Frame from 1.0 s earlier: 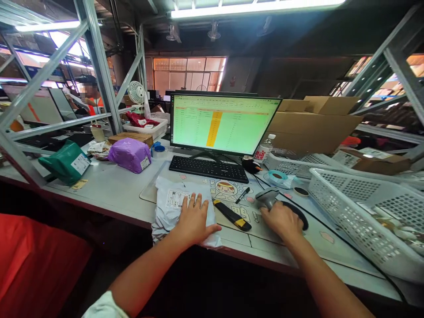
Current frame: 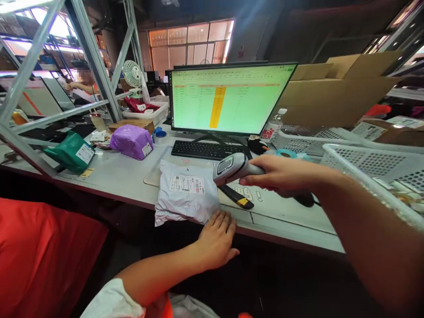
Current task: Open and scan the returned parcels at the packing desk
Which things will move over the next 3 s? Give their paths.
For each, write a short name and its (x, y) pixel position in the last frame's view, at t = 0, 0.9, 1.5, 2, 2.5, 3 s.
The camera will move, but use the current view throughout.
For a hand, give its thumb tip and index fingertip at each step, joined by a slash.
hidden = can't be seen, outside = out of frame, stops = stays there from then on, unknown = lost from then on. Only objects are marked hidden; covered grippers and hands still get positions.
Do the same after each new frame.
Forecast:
white plastic mailer bag: (187, 193) (187, 193) (188, 189) (172, 171) (166, 175) (184, 191)
grey barcode scanner: (235, 169) (261, 187) (274, 195) stops
black and yellow utility knife: (236, 197) (236, 197) (236, 197) (228, 180) (200, 201) (231, 193)
left hand: (242, 253)/(236, 222) (174, 208)/(188, 193) (169, 204)/(185, 191) (150, 169)/(152, 181) (151, 177)/(153, 186) (178, 190)/(177, 185)
right hand: (237, 184)/(243, 183) (241, 163)/(240, 155) (226, 164)/(227, 155) (234, 188)/(228, 177) (211, 205)/(200, 196) (230, 193)/(228, 186)

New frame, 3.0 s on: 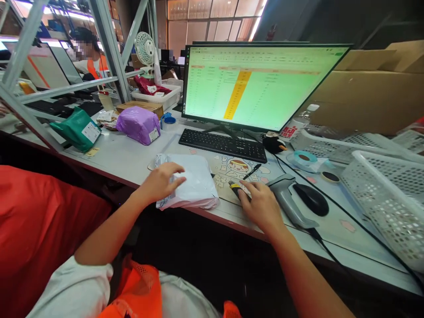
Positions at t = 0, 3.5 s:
grey barcode scanner: (288, 198) (243, 151)
black and yellow utility knife: (238, 190) (253, 208)
left hand: (183, 179)/(182, 175) (184, 188)/(185, 166)
right hand: (237, 189)/(235, 181) (241, 158)/(256, 159)

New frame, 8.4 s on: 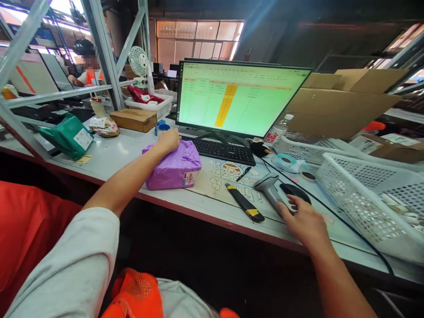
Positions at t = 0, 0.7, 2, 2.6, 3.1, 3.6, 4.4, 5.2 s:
grey barcode scanner: (274, 191) (232, 220) (281, 199) stops
black and yellow utility knife: (244, 203) (244, 203) (244, 203) (239, 198) (200, 142) (236, 191) hidden (242, 198)
purple plastic mailer bag: hidden (175, 161) (175, 163) (164, 147) (183, 167) (176, 164) (185, 177) (172, 193)
pale blue shrink-wrapped box: hidden hidden hidden hidden hidden hidden (186, 170) (170, 192)
right hand: (281, 202)/(286, 197) (246, 227)/(233, 210) (230, 159)/(234, 157) (242, 203)/(241, 192) (211, 151)/(202, 139) (242, 200)/(235, 189) (177, 156)/(172, 151) (167, 163)/(158, 162)

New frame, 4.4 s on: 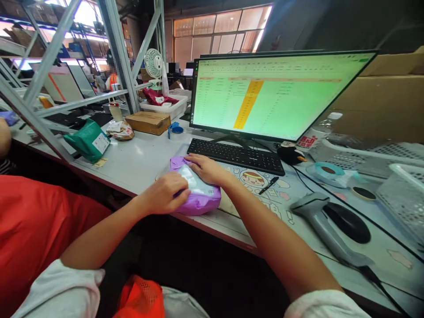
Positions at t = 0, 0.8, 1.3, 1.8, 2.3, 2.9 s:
purple plastic mailer bag: (195, 190) (181, 206) (184, 203) (181, 195) (171, 216) (167, 291)
pale blue shrink-wrapped box: (197, 182) (179, 204) (184, 197) (182, 195) (170, 222) hidden
left hand: (190, 193)/(184, 199) (172, 236)/(173, 236) (194, 251)/(199, 244) (162, 235)/(165, 234) (138, 224)/(163, 215) (171, 299)/(164, 260)
right hand: (188, 165)/(182, 159) (177, 174)/(168, 171) (179, 170)/(173, 168) (179, 170)/(174, 168) (177, 185)/(169, 182) outside/(175, 307)

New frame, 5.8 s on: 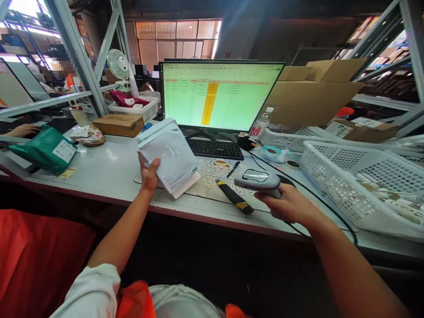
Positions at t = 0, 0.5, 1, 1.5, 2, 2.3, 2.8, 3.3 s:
grey barcode scanner: (260, 182) (258, 178) (256, 175) (221, 155) (230, 160) (243, 161) (255, 165) (243, 170)
pale blue shrink-wrapped box: (168, 156) (167, 160) (150, 167) (118, 177) (123, 177) stops
white beauty product box: hidden hidden (180, 169) (180, 169) (171, 169) (170, 157) (181, 158) (186, 163)
left hand: (157, 158)/(148, 147) (152, 158)/(150, 153) (133, 156)/(140, 155) (105, 163)/(113, 164) (173, 193)/(174, 168) (167, 169)/(164, 157) (156, 146)/(161, 157) (165, 150)/(167, 161)

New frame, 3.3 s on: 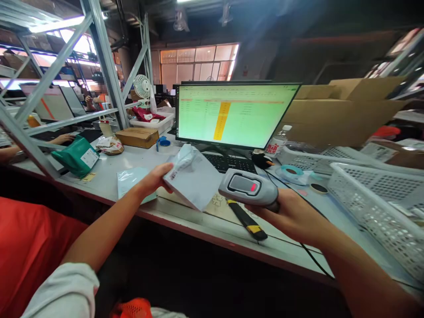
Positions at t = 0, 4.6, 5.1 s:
grey barcode scanner: (250, 189) (268, 201) (268, 201)
right hand: (246, 205)/(244, 201) (216, 226)/(224, 237) unknown

